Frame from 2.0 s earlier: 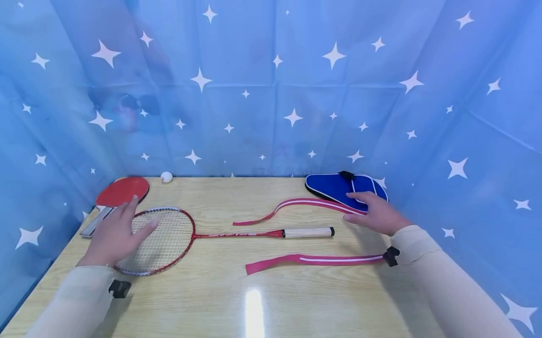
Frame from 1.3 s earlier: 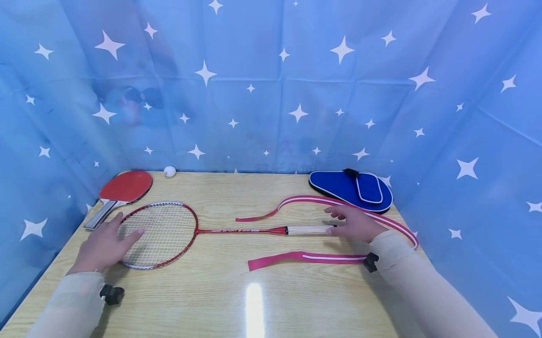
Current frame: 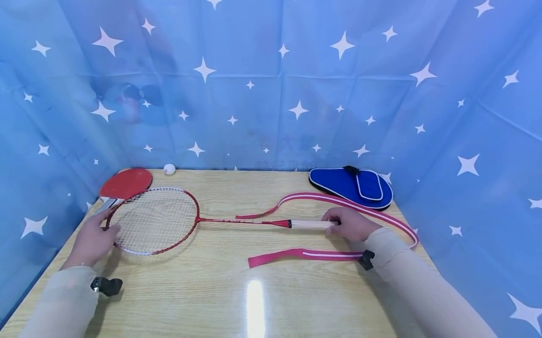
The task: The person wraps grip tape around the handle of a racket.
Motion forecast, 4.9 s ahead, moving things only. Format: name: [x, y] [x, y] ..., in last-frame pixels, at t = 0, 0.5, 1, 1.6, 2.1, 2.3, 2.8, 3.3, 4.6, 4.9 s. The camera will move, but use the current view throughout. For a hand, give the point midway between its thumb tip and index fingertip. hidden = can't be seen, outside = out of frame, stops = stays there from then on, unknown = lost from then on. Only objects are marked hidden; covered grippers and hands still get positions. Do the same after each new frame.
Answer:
red badminton racket: [220, 221] [221, 214] [219, 210] [219, 203] [218, 200] [216, 201] [212, 202] [210, 199] [192, 194] [189, 191]
left hand: [119, 216] [112, 207] [113, 204] [119, 196] [119, 199] [118, 196] [119, 190] [145, 200] [215, 204] [219, 206]
right hand: [331, 228] [330, 222] [330, 223] [327, 225] [325, 228] [324, 235] [309, 244] [304, 245] [283, 248] [277, 249]

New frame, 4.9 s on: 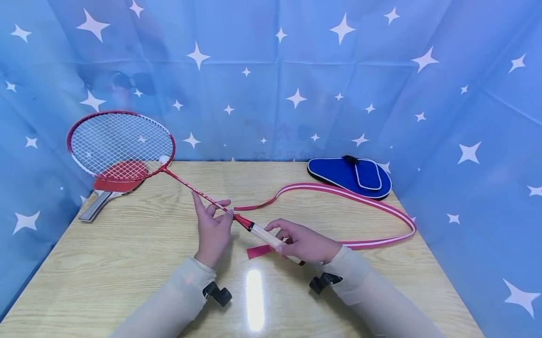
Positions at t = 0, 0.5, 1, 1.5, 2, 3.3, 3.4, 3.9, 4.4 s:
pink grip tape: [401, 216] [401, 216] [401, 216] [403, 216] [403, 216] [393, 222] stops
right hand: [277, 242] [273, 241] [281, 238] [284, 244] [291, 231] [260, 208] [258, 210] [249, 220] [250, 220]

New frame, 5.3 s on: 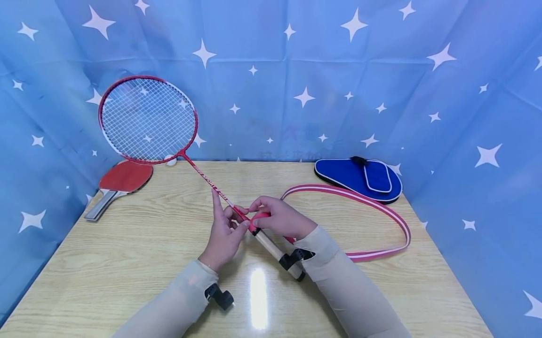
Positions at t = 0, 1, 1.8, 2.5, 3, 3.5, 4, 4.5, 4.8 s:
red badminton racket: [200, 173] [199, 173] [199, 176] [198, 176] [197, 180] [195, 185] [190, 184] stops

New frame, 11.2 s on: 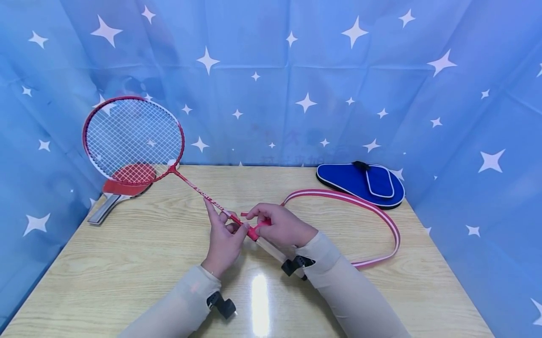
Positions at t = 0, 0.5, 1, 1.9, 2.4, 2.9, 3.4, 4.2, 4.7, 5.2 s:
left hand: [233, 210] [232, 210] [232, 210] [232, 209] [232, 210] [231, 209] [230, 209] [222, 203] stops

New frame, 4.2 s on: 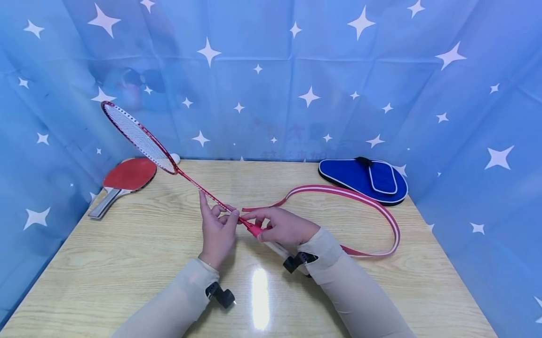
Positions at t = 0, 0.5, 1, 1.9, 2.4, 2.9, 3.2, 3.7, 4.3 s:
left hand: [224, 199] [224, 199] [223, 199] [239, 205] stops

